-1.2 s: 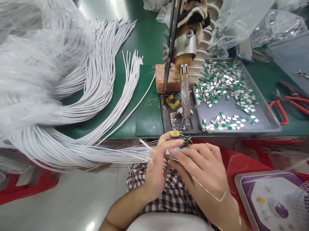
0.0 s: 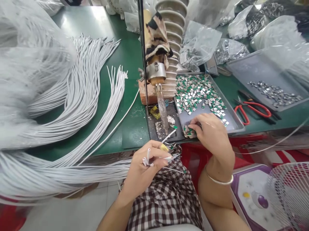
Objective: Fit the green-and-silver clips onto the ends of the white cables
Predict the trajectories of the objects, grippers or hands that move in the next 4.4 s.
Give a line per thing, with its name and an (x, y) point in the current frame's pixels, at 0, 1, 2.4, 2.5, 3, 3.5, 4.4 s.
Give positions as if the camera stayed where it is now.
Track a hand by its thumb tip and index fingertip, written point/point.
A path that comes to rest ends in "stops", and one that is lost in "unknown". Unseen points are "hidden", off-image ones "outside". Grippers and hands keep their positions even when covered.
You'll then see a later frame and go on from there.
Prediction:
bunch of white cables: (82, 175) (71, 176) (71, 176) (71, 176) (66, 179) stops
thin solder wire: (212, 126) (201, 159) (216, 143) (209, 135) (201, 132) (217, 181) (198, 141)
green-and-silver clip: (188, 130) (168, 139) (167, 141) (164, 145) (153, 180) (153, 188) (162, 176)
left hand: (165, 157)/(170, 159) (162, 142)/(165, 150) (157, 143)/(159, 152) (153, 145)/(155, 154) (143, 175)/(142, 185) (144, 181)/(142, 190) (154, 171)/(152, 180)
right hand: (193, 121)/(192, 126) (171, 141)/(172, 142) (188, 130)/(182, 134) (185, 125)/(183, 129) (174, 121)/(176, 122) (176, 157)/(172, 155) (167, 133)/(165, 144)

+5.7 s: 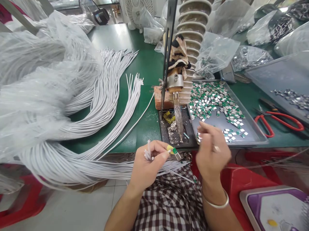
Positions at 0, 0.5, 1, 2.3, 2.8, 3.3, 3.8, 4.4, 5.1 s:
thin solder wire: (216, 149) (225, 163) (227, 162) (223, 167) (230, 160) (223, 179) (207, 185) (210, 159) (224, 127)
green-and-silver clip: (176, 153) (184, 141) (182, 143) (180, 138) (193, 154) hidden hidden hidden hidden
left hand: (168, 151)/(166, 159) (174, 142)/(176, 151) (173, 144)/(174, 151) (177, 142)/(174, 149) (162, 146)/(172, 156) (182, 173)/(182, 170) (180, 176)/(181, 168) (178, 159)/(176, 169) (176, 158)/(178, 162)
right hand: (203, 133)/(199, 124) (195, 144)/(191, 141) (196, 148)/(191, 145) (190, 147)/(187, 144) (200, 153)/(199, 153) (181, 165)/(181, 167) (176, 168)/(173, 171) (183, 161)/(181, 171) (201, 124)/(199, 126)

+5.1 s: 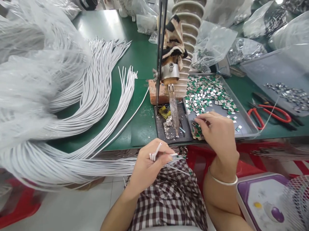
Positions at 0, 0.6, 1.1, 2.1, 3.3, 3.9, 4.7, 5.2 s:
thin solder wire: (220, 121) (212, 146) (211, 153) (217, 147) (214, 150) (222, 167) (214, 157) (219, 144)
green-and-silver clip: (196, 123) (178, 139) (178, 139) (181, 138) (176, 135) hidden hidden hidden
left hand: (172, 153)/(174, 157) (170, 143)/(174, 150) (170, 142)/(174, 149) (171, 141)/(174, 147) (172, 141)/(171, 148) (181, 159)/(187, 170) (173, 146)/(174, 152) (173, 148)/(172, 153)
right hand: (197, 118)/(195, 121) (182, 140)/(183, 140) (180, 142)/(180, 141) (191, 140)/(184, 144) (190, 142)/(186, 138) (189, 160)/(188, 158) (182, 147)/(179, 147) (195, 134)/(188, 136)

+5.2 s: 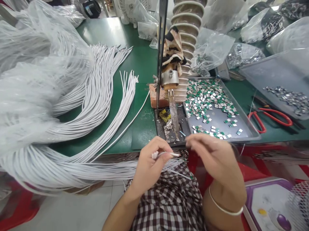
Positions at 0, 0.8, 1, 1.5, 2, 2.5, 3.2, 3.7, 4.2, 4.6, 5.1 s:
thin solder wire: (220, 148) (211, 149) (210, 150) (214, 156) (212, 147) (213, 158) (213, 155) (210, 169) (207, 162) (224, 128) (218, 121)
left hand: (173, 151)/(172, 157) (173, 143)/(175, 149) (171, 143)/(175, 150) (171, 139)/(174, 146) (175, 146)/(177, 152) (174, 141)/(172, 149) (176, 148)/(175, 157) (181, 172)/(181, 152) (176, 155)/(173, 164) (172, 153)/(175, 155) (175, 150)/(176, 151)
right hand: (196, 137)/(188, 140) (183, 139)/(180, 139) (191, 139)/(181, 138) (186, 142)/(181, 141) (188, 140)/(183, 146) (185, 144)/(184, 142) (186, 144)/(185, 141) (171, 162)/(171, 164) (182, 159)/(176, 163) (198, 128)/(199, 133) (198, 124)/(197, 128)

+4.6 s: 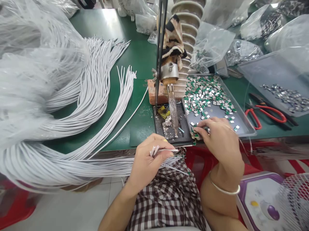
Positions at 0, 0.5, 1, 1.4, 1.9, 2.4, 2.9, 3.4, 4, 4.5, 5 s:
thin solder wire: (222, 124) (216, 118) (216, 145) (214, 148) (212, 149) (210, 148) (217, 150) (212, 154) (218, 149) (214, 154) (215, 146)
green-and-silver clip: hidden (193, 125) (179, 136) (179, 136) (178, 137) (177, 137) (180, 139) (180, 133) (180, 138) (180, 133) (182, 137)
left hand: (171, 149)/(174, 151) (173, 146)/(175, 148) (170, 140)/(172, 146) (171, 140)/(173, 146) (171, 142)/(173, 147) (169, 141)/(172, 147) (168, 140)/(170, 148) (168, 136)/(171, 145) (168, 140)/(170, 148) (169, 136)/(171, 145) (174, 142)/(175, 147)
right hand: (197, 124)/(197, 129) (196, 121)/(195, 125) (182, 139)/(184, 139) (181, 140)/(182, 140) (179, 140)/(180, 140) (179, 141)/(180, 140) (195, 138)/(190, 125) (181, 134)/(182, 135) (197, 138)/(186, 137) (183, 137)/(183, 135) (188, 137)/(184, 142)

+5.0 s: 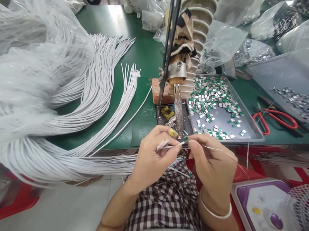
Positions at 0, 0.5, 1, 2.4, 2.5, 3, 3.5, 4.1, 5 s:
bunch of white cables: (90, 166) (88, 167) (88, 168) (92, 166) (92, 166) (91, 166) (89, 169) (87, 171) (85, 171)
thin solder wire: (222, 151) (221, 160) (226, 151) (237, 179) (237, 180) (228, 159) (230, 143) (219, 171) (237, 175)
green-and-silver clip: (186, 139) (181, 139) (180, 139) hidden hidden hidden hidden hidden hidden
green-and-silver clip: hidden hidden hidden hidden hidden hidden (198, 137) (184, 140) (185, 139)
left hand: (177, 144)/(179, 150) (175, 141)/(174, 151) (173, 141)/(172, 150) (179, 161)/(185, 167) (181, 160)/(184, 166) (183, 161)/(178, 161) (176, 144)/(179, 150) (176, 142)/(178, 151) (173, 140)/(177, 148)
right hand: (192, 140)/(188, 145) (195, 141)/(193, 134) (200, 145)/(200, 141) (189, 162)/(190, 164) (190, 163)/(189, 163) (201, 141)/(195, 146) (198, 129)/(200, 129) (185, 143)/(187, 143) (203, 143)/(195, 139)

